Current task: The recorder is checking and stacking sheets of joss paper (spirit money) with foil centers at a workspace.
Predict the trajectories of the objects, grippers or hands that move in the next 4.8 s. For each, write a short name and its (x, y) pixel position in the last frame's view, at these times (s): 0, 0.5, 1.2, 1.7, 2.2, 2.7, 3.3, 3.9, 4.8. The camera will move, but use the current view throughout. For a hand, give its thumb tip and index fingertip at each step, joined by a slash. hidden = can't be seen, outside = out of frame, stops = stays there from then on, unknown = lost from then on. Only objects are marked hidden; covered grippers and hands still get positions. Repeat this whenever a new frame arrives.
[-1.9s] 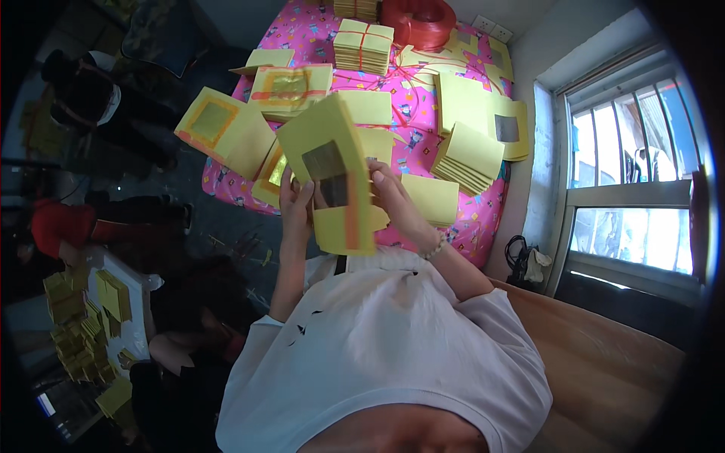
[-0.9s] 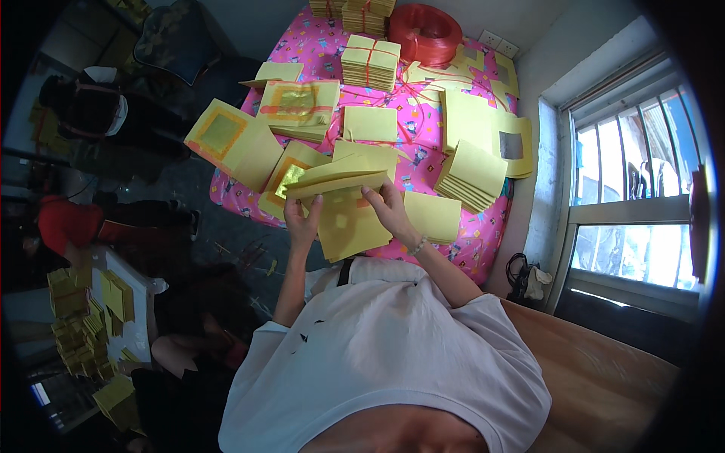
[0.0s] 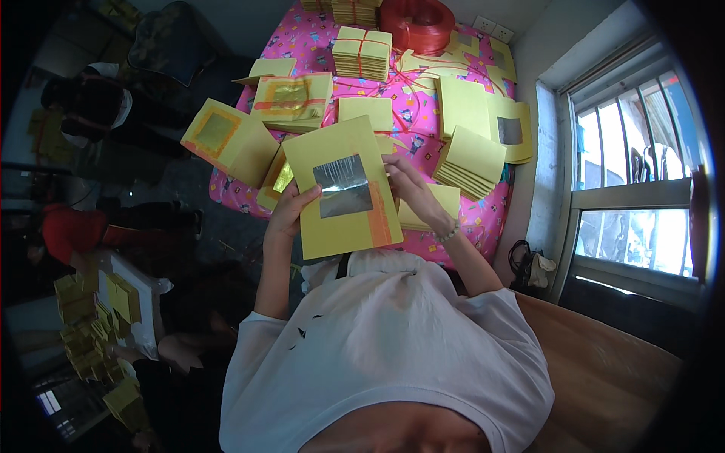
first batch of yellow silver-foil joss paper: (342, 187) (352, 169) (429, 207) (514, 187) (510, 205) (478, 199) (458, 198) (446, 194) (421, 197)
second batch of yellow silver-foil joss paper: (351, 224) (351, 224) (351, 224) (351, 224) (351, 224) (351, 224) (351, 224) (351, 224) (342, 198)
left hand: (319, 187)/(319, 173) (323, 188)/(329, 177) (351, 205)/(354, 178) (364, 182)/(365, 160) (429, 185)/(431, 170) (421, 191)/(427, 180) (410, 197)/(416, 183) (412, 196)/(419, 181) (313, 194)/(310, 192)
right hand: (384, 179)/(378, 163) (384, 181)/(384, 167) (395, 211)/(397, 202) (391, 217)/(397, 190) (444, 214)/(441, 208) (445, 215)/(445, 217) (434, 222)/(446, 227) (412, 224)/(425, 201) (396, 216)/(401, 198)

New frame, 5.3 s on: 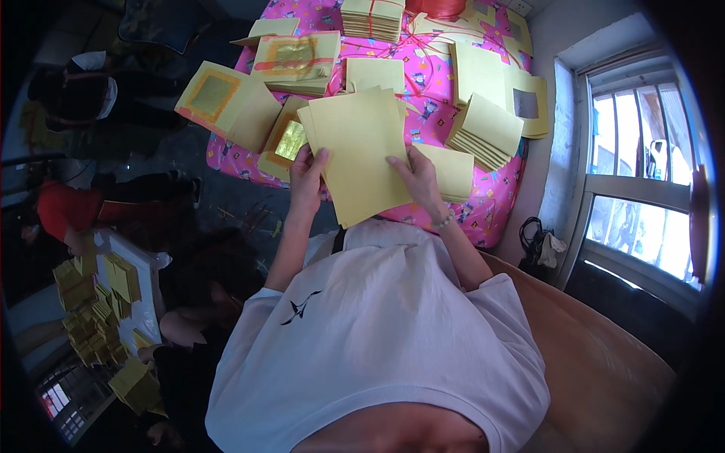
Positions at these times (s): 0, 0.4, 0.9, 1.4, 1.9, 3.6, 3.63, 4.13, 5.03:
second batch of yellow silver-foil joss paper: (360, 155) (365, 146) (388, 146) (389, 147) (391, 149) (448, 96) (448, 96) (418, 124) (353, 155)
single yellow silver-foil joss sheet: hidden hidden hidden hidden hidden (348, 157) (348, 157) (323, 151) hidden
left hand: (322, 149)/(323, 141) (320, 138)/(330, 130) (339, 133)/(346, 129) (344, 130)/(352, 125) (342, 131)/(355, 125) (360, 211)/(357, 183) (359, 210)/(356, 184) (303, 173)/(307, 172) (313, 157)/(309, 152)
right hand: (390, 160)/(394, 156) (424, 144)/(413, 144) (426, 147)/(428, 148) (439, 150)/(439, 151) (431, 149)/(430, 150) (456, 126)/(451, 131) (456, 126)/(451, 131) (453, 132)/(452, 134) (391, 151)/(396, 157)

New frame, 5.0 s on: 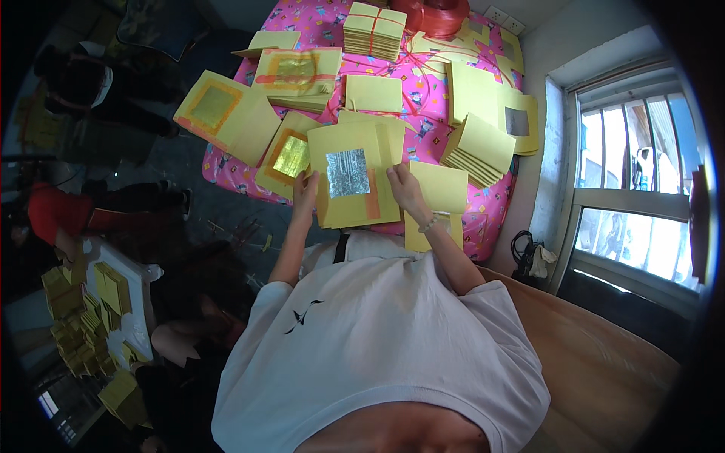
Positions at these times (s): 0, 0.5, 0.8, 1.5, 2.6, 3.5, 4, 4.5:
second batch of yellow silver-foil joss paper: (352, 172) (350, 167) (363, 143) (366, 154) (362, 170) (364, 163) stops
left hand: (312, 173)/(308, 168) (323, 177)/(319, 163) (327, 161)/(323, 144) (344, 163)/(338, 146) (316, 168)/(316, 153) (341, 169)/(330, 154) (340, 169)/(330, 150) (342, 170)/(333, 155)
right hand: (389, 169)/(393, 175) (387, 161)/(390, 149) (400, 151)/(403, 127) (390, 161)/(392, 144) (388, 181)/(387, 174) (386, 177)/(399, 182) stops

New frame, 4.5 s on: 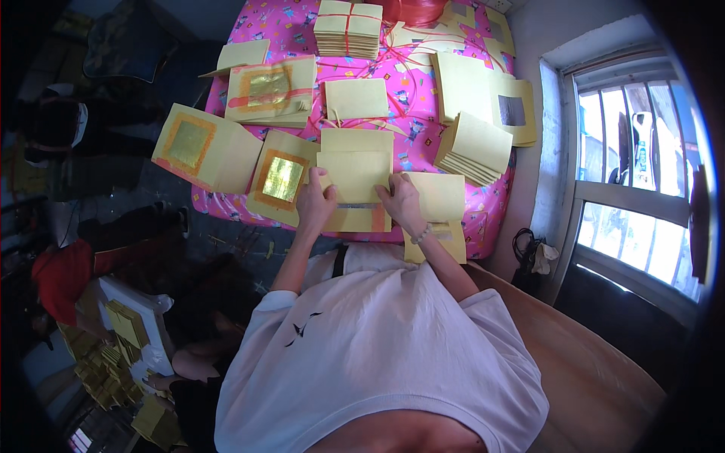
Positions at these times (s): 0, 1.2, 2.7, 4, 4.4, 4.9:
second batch of yellow silver-foil joss paper: (356, 178) (352, 176) (354, 172) (483, 168) (454, 186) (418, 194)
left hand: (333, 188)/(322, 173) (353, 195)/(340, 184) (326, 186)/(315, 171) (404, 252)/(413, 235) (405, 209)/(408, 191) (408, 232)/(408, 217)
right hand: (380, 188)/(391, 188) (363, 201)/(372, 196) (363, 196)/(372, 190) (502, 190)/(500, 180) (477, 197)/(472, 187) (439, 200)/(441, 195)

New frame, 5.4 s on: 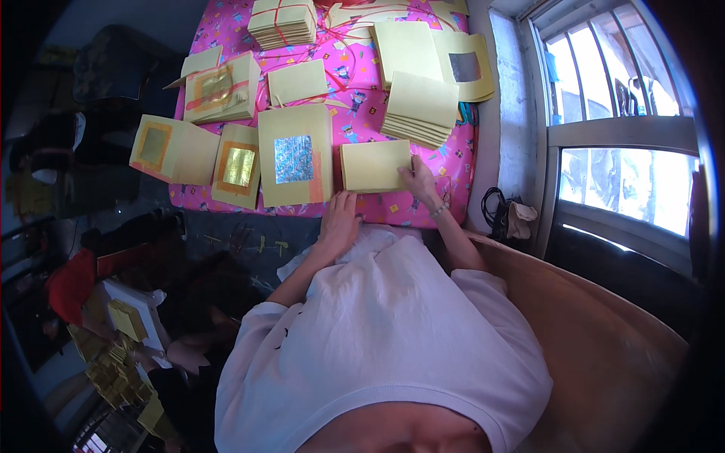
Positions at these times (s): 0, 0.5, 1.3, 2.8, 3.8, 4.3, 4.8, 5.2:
left hand: (359, 217)/(354, 193) (374, 191)/(370, 182) (372, 196)/(368, 183) (302, 196)/(300, 192) (302, 207)/(296, 190) (302, 206)/(296, 192) (300, 209)/(298, 191) (279, 171)/(276, 150)
right hand: (399, 168)/(409, 164) (398, 168)/(409, 161) (405, 162)/(409, 158) (330, 194)/(336, 189) (328, 192)/(332, 186) (330, 193)/(334, 186) (332, 194)/(334, 185) (327, 163)/(329, 156)

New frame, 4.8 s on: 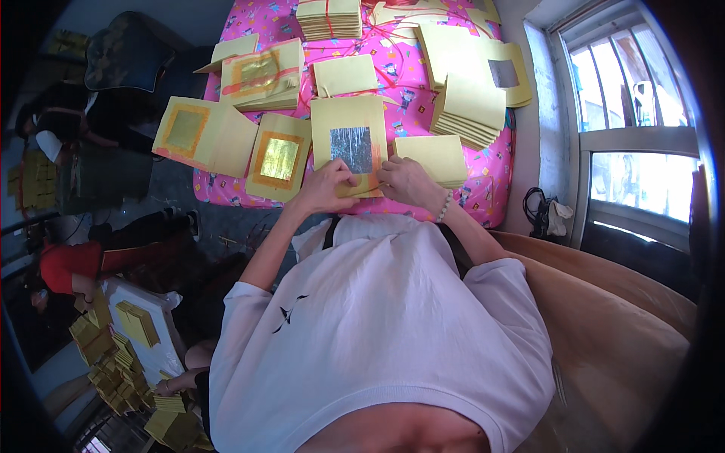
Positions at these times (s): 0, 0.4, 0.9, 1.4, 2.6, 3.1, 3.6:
third batch of yellow silver-foil joss paper: (350, 147) (349, 136) (349, 124) stops
left hand: (352, 204)/(350, 186) (330, 163)/(327, 142) (334, 130)/(326, 111) (352, 141)/(347, 114) unknown
right hand: (386, 189)/(388, 180) (386, 156)/(387, 150) (376, 110)/(381, 106) (378, 112)/(383, 106) (352, 112)/(346, 102) stops

